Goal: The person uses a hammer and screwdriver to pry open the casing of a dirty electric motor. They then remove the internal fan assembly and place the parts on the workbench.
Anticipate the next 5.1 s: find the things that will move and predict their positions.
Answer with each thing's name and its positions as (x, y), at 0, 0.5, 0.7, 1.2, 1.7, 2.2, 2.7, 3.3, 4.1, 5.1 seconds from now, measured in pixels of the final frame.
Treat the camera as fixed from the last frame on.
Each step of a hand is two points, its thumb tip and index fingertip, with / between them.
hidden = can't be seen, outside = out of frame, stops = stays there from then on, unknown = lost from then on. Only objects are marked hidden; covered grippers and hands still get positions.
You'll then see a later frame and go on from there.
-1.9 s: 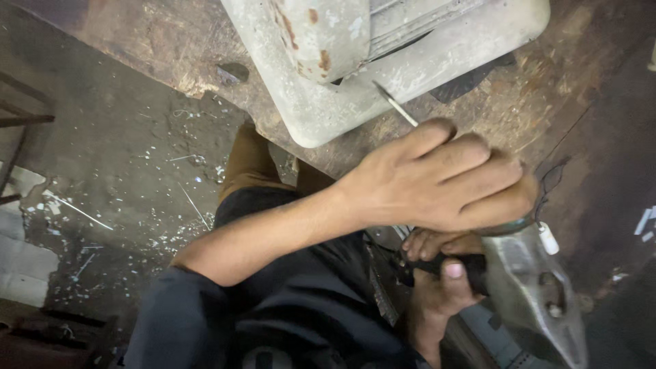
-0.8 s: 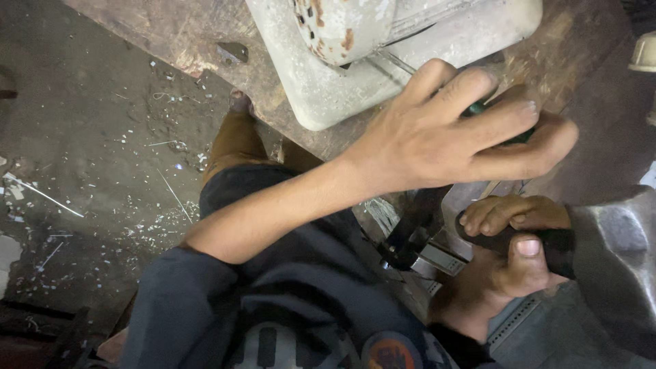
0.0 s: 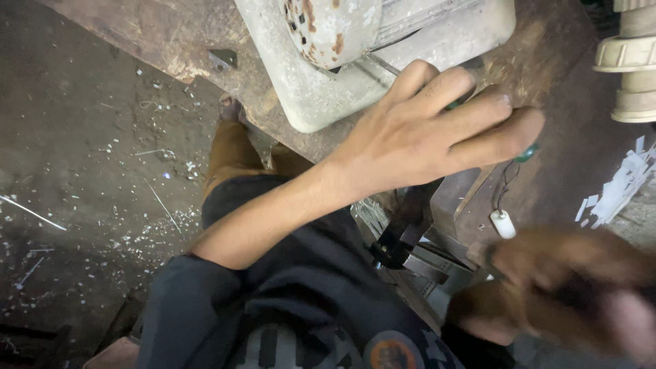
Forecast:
steel hammer with short dark handle: (594, 302) (603, 237) (594, 222) (611, 283) (518, 292) (507, 278) (499, 273) (490, 297) (493, 281) (640, 137)
green-handled screwdriver: (449, 105) (449, 98) (447, 97) (430, 114) (419, 117) (413, 121) (413, 123) (410, 122) (412, 122) (466, 67)
left hand: (470, 126)/(525, 118) (478, 112)/(546, 111) (472, 116)/(524, 110) (456, 140)/(497, 143) (444, 135)/(478, 162) (438, 154)/(469, 172) (443, 156)/(466, 173) (434, 142)/(459, 167) (440, 137)/(456, 162) (492, 78)/(558, 49)
right hand: (593, 295)/(577, 251) (555, 255)/(537, 232) (539, 242)/(517, 235) (539, 278)/(528, 247) (451, 269)/(454, 249) (440, 254)/(447, 233) (431, 248)/(433, 234) (428, 271)/(435, 253) (437, 256)/(439, 238) outside/(606, 173)

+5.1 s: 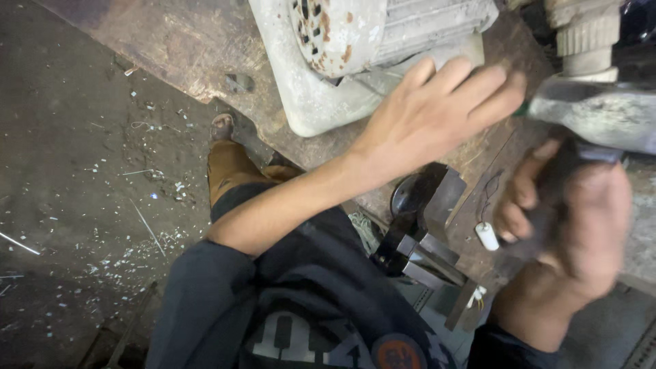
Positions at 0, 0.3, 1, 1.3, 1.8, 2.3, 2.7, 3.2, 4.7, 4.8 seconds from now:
steel hammer with short dark handle: (584, 144) (578, 141) (620, 193) (562, 144) (565, 204) (555, 201) (599, 279) (612, 277) (378, 287) (358, 290)
green-handled screwdriver: (446, 87) (444, 85) (443, 83) (410, 103) (438, 116) (437, 114) (441, 108) (431, 105) (349, 148) (346, 148)
left hand: (467, 96)/(516, 74) (467, 95)/(515, 68) (467, 97)/(514, 65) (450, 116)/(490, 85) (466, 132)/(497, 125) (473, 124)/(499, 119) (463, 111)/(496, 103) (466, 111)/(491, 101) (354, 178)/(343, 184) (350, 180)/(339, 186)
right hand: (629, 198)/(562, 174) (627, 173)/(554, 168) outside/(599, 180) (603, 159)/(532, 168) (589, 231)/(525, 214) (569, 228)/(515, 212) (643, 279)/(603, 241) (642, 286)/(608, 254) (347, 282)/(354, 252) (330, 292)/(337, 254)

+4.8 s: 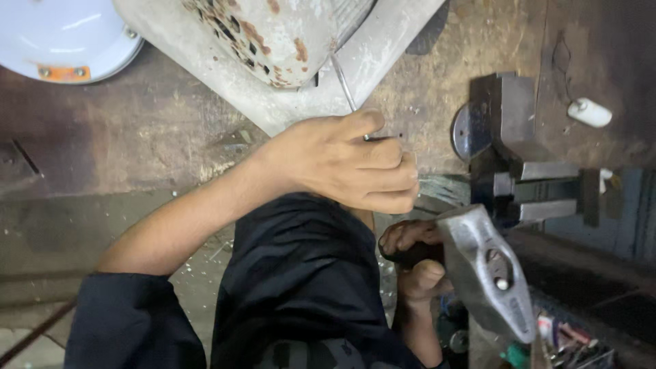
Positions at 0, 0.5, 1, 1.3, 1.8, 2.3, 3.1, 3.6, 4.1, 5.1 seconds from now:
steel hammer with short dark handle: (474, 261) (454, 290) (455, 361) (433, 298) (473, 345) (599, 348) outside (620, 25) (618, 24) (635, 31)
green-handled screwdriver: (366, 133) (375, 124) (374, 124) (371, 112) (381, 157) (416, 161) (417, 72) (407, 58) (409, 57) (405, 47)
left hand: (392, 162)/(384, 177) (395, 147)/(392, 167) (407, 154)/(408, 175) (423, 161)/(424, 171) (435, 202)/(453, 217) (511, 180)/(470, 178) (472, 51)/(457, 64) (462, 10)/(452, 13) (462, 16)/(463, 3) outside/(449, 11)
right hand: (444, 280)/(425, 235) (414, 297)/(392, 259) (374, 322)/(391, 285) (390, 281)/(390, 252) (422, 324)/(419, 294) outside/(509, 317) (602, 90)/(575, 80) (573, 77)/(545, 73) (570, 77)/(545, 72) (608, 66)/(570, 81)

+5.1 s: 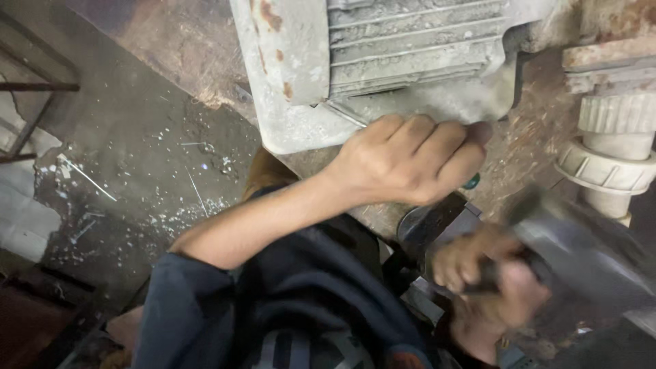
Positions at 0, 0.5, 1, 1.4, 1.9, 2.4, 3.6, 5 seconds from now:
steel hammer with short dark handle: (554, 261) (575, 274) (539, 242) (565, 304) (613, 303) (568, 262) (593, 259) (506, 255)
green-handled screwdriver: (398, 141) (403, 144) (408, 137) (409, 138) (415, 150) (407, 135) (421, 140) (395, 176)
left hand: (471, 120)/(443, 145) (470, 132)/(442, 157) (459, 126)/(458, 140) (453, 127)/(451, 146) (469, 146)/(465, 161) (464, 131)/(465, 146) (482, 139)/(483, 150) (431, 187)/(440, 179)
right hand: (521, 267)/(493, 255) (540, 288)/(513, 266) (506, 251)/(487, 236) (554, 306)/(522, 294) (563, 282)/(525, 296) (541, 274)/(515, 255) (589, 285)/(552, 249) (445, 143)/(482, 124)

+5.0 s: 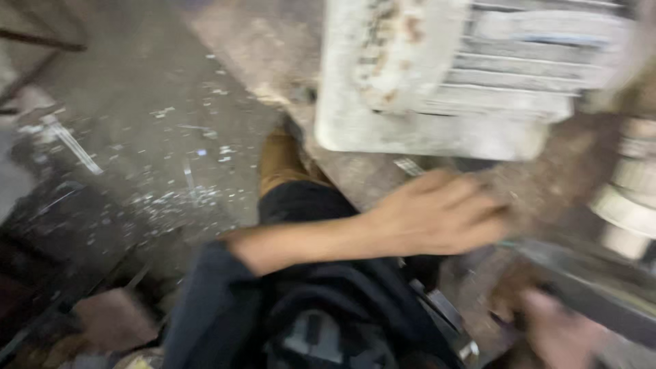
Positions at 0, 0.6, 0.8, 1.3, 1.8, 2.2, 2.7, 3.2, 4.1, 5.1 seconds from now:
steel hammer with short dark handle: (574, 287) (459, 189) (450, 201) stops
green-handled screwdriver: (451, 200) (409, 249) (393, 265) (395, 234) (388, 226) (389, 235) (393, 250) (404, 236) (381, 240) (401, 224)
left hand: (484, 215)/(498, 210) (383, 280)/(425, 283) (349, 286)/(384, 301) outside outside outside outside outside outside (349, 151)/outside
right hand: (502, 177)/(542, 167) (440, 226)/(457, 214) (405, 255)/(389, 243) (380, 232)/(390, 198) (385, 219)/(379, 187) (371, 229)/(375, 183) (370, 266)/(375, 211) (397, 232)/(387, 180) (365, 226)/(381, 183) (399, 218)/(397, 171)

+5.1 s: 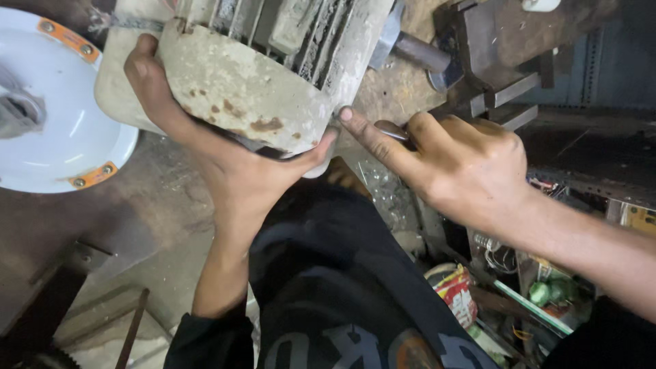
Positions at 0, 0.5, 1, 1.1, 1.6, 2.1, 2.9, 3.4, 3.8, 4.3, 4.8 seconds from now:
green-handled screwdriver: (410, 138) (409, 139) (409, 133) (418, 146) (411, 151) (397, 138) (404, 126) (407, 124) (402, 125) (393, 214) (417, 141)
left hand: (310, 146)/(161, 101) (310, 145)/(155, 98) (323, 127)/(150, 102) (326, 130)/(148, 99) (328, 133)/(150, 96) (327, 133)/(149, 94) (312, 139)/(155, 97) (316, 134)/(162, 93) (320, 126)/(165, 98) (359, 199)/(364, 176) (348, 159)/(274, 155)
right hand: (402, 134)/(354, 122) (401, 134)/(354, 122) (384, 137)/(349, 120) (385, 150)/(363, 119) (390, 152)/(372, 117) (381, 135)/(378, 144) (397, 115)/(387, 101) (400, 118)/(373, 84) (387, 111)/(389, 97) (390, 213)/(368, 197) (424, 155)/(388, 131)

